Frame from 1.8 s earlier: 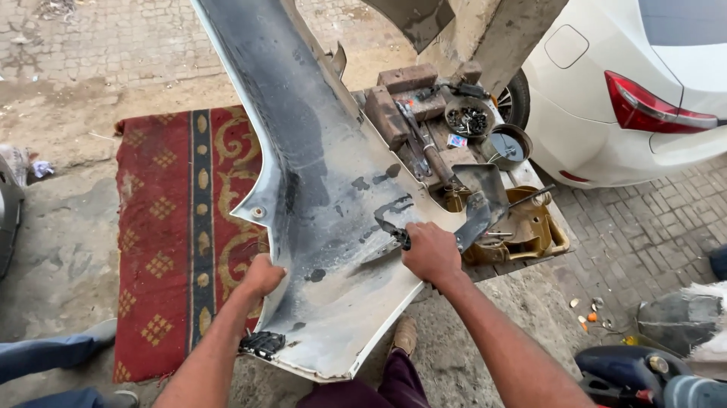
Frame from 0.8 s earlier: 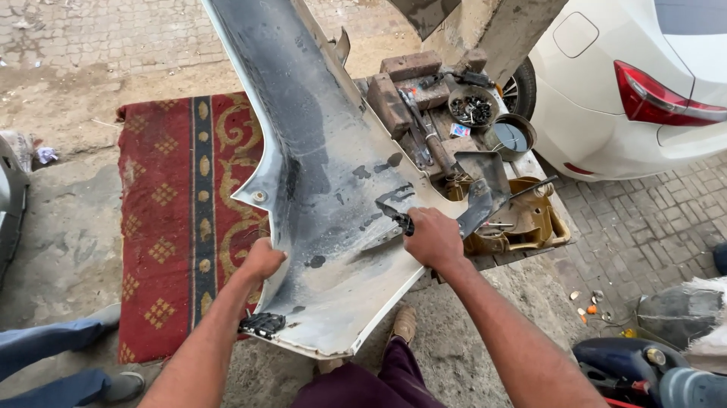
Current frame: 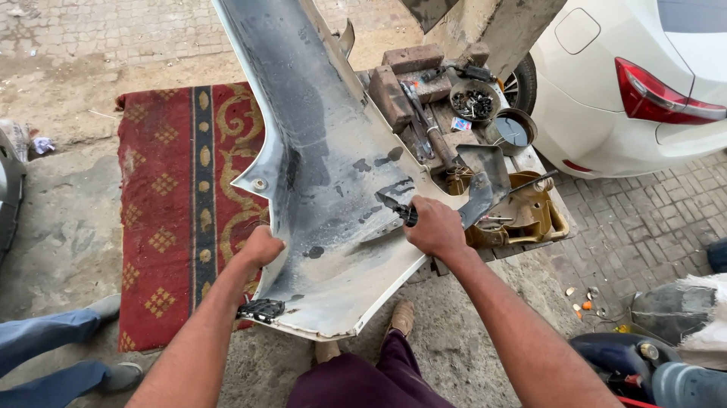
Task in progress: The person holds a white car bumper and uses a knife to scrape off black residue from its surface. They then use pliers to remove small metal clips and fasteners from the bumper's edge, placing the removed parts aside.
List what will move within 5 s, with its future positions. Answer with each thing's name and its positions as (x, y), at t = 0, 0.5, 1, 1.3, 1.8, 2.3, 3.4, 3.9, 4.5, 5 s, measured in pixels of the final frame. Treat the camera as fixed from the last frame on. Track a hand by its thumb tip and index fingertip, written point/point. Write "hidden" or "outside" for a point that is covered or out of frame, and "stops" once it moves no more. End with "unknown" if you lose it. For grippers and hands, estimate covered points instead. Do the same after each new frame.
broken black plastic bracket piece: (403, 212) (405, 210) (403, 212) (404, 212) (404, 212) (405, 211) (406, 208) (403, 212) (421, 199) (474, 157)
right hand: (402, 228)/(410, 212) (403, 228)/(411, 211) (403, 228)/(410, 210) (403, 228)/(409, 210) (403, 228)/(410, 209) (403, 227)/(410, 206) (402, 223)/(411, 207) (402, 229)/(408, 212) (407, 211)/(414, 205) (467, 158)/(477, 157)

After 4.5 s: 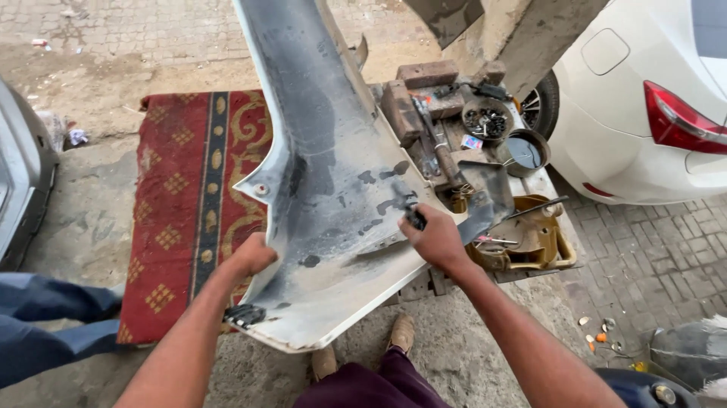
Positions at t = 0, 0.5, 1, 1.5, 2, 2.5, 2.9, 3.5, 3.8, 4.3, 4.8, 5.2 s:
white car bumper: (332, 159) (332, 162) (338, 201) (344, 208) (368, 205) (382, 194) (382, 201) (369, 196) (384, 184) (383, 183) (433, 193) (429, 190)
broken black plastic bracket piece: (415, 215) (472, 176) (483, 175) (471, 164) (466, 174) (472, 180) (470, 177) (423, 178) (412, 248) (416, 370) (431, 405) (441, 407)
left hand: (277, 256)/(283, 249) (276, 265)/(277, 260) (290, 325)/(292, 322) (312, 338)/(310, 334) (324, 326)/(315, 331) (338, 350)/(330, 352) (339, 350)/(327, 354) (310, 349)/(314, 368) (293, 373)/(290, 373) (321, 382)/(312, 387) (427, 402)/(397, 396) (416, 405)/(392, 395)
right hand: (400, 226)/(408, 220) (463, 177)/(474, 177) (467, 181)/(476, 186) (468, 175)/(472, 173) (471, 195)/(470, 191) (473, 193)/(481, 198) (480, 186)/(482, 186) (426, 197)/(429, 188) (414, 271)/(394, 257) (396, 398)/(372, 371) outside/(377, 385) outside/(395, 401)

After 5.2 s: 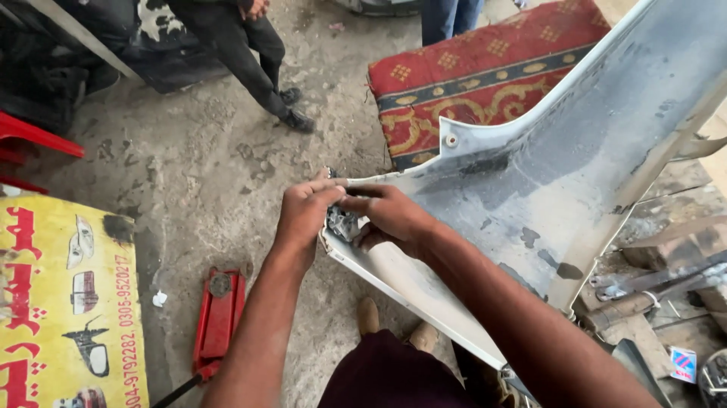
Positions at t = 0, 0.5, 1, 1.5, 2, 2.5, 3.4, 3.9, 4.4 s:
white car bumper: (562, 181) (575, 179) (569, 178) (561, 175) (554, 173) (546, 172) (533, 172) stops
left hand: (344, 193)/(350, 181) (343, 196)/(350, 180) (327, 189)/(331, 175) (319, 188)/(326, 173) (317, 190)/(325, 175) (323, 185)/(333, 172) (321, 183)/(334, 170) (317, 183)/(330, 172) (312, 184)/(328, 177)
right hand: (334, 196)/(345, 192) (339, 208)/(352, 197) (342, 209)/(353, 199) (345, 216)/(348, 201) (338, 228)/(341, 207) (339, 232)/(340, 209) (342, 232)/(341, 211) (340, 231)/(341, 214) (338, 237)/(342, 214)

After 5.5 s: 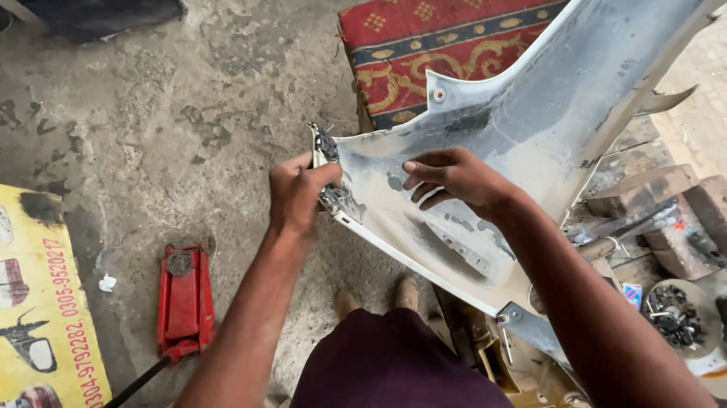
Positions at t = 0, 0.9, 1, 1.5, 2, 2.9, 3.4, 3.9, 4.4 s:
white car bumper: (540, 130) (555, 125) (558, 125) (559, 124) (561, 128) (581, 116) (590, 121) (586, 104) (575, 93)
broken black plastic bracket piece: (337, 198) (339, 202) (341, 203) (340, 198) (336, 191) (369, 126) (355, 134) (349, 130) (355, 125)
left hand: (336, 179)/(335, 176) (345, 179)/(336, 156) (345, 180)/(336, 157) (336, 174)/(329, 171) (334, 170)/(332, 175) (377, 105)/(373, 102) (373, 117)/(364, 113) (362, 112)/(358, 110) (364, 108)/(359, 107)
right hand: (402, 168)/(405, 169) (342, 158)/(338, 166) (342, 158)/(337, 168) (341, 166)/(343, 172) (403, 154)/(403, 169) (540, 194)/(556, 197) (547, 194)/(566, 200) (443, 126)/(436, 127) (372, 114)/(370, 134)

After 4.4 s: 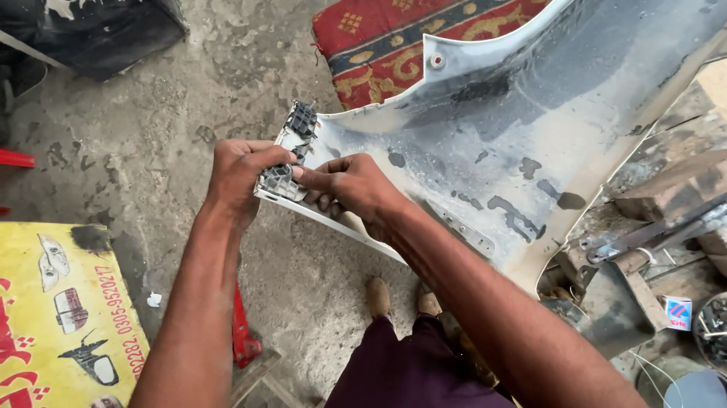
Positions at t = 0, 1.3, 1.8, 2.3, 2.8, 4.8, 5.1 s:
white car bumper: (543, 108) (540, 150) (560, 147) (538, 132) hidden (451, 96) (441, 89)
broken black plastic bracket piece: (283, 181) (286, 191) (286, 187) (250, 164) hidden hidden (137, 30)
left hand: (293, 159)/(293, 155) (306, 176)/(295, 171) (304, 172)/(287, 163) (264, 170)/(270, 150) unknown
right hand: (292, 173)/(302, 188) (547, 177)/(537, 185) (586, 283)/(591, 294) (612, 279)/(604, 292) (570, 229)/(567, 238) (455, 213)/(463, 209) (461, 234)/(456, 216)

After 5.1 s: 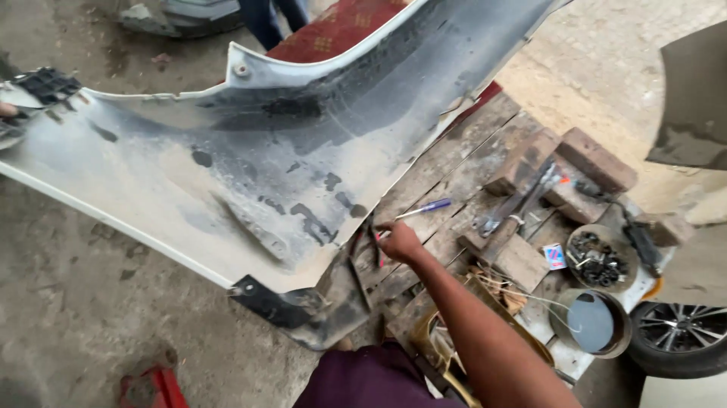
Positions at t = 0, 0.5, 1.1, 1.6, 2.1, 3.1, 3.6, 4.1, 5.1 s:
white car bumper: (335, 130) (357, 153) (362, 154) (382, 171) (410, 181) (410, 174) (431, 167) (436, 161) (430, 179)
broken black plastic bracket piece: (9, 131) (35, 226) (56, 234) (121, 285) (158, 319) (160, 327) (187, 288) (205, 271) (221, 299)
red-handled pliers: (375, 243) (389, 245) (406, 248) hidden hidden hidden hidden hidden (474, 222)
left hand: (175, 367)/(173, 362) (53, 219)/(62, 200) (82, 207)/(51, 207) (137, 258)/(114, 257) (174, 292)/(148, 300) (177, 302)/(168, 298) (201, 266)/(191, 270) (220, 248)/(214, 243) (228, 280)/(228, 277)
right hand: (383, 242)/(376, 229) (389, 276)/(381, 243) (398, 245)/(406, 237) (442, 223)/(436, 220) (471, 210)/(461, 206) (450, 217)/(469, 212) (486, 216)/(481, 209) (487, 217)/(493, 212) (467, 219)/(462, 211)

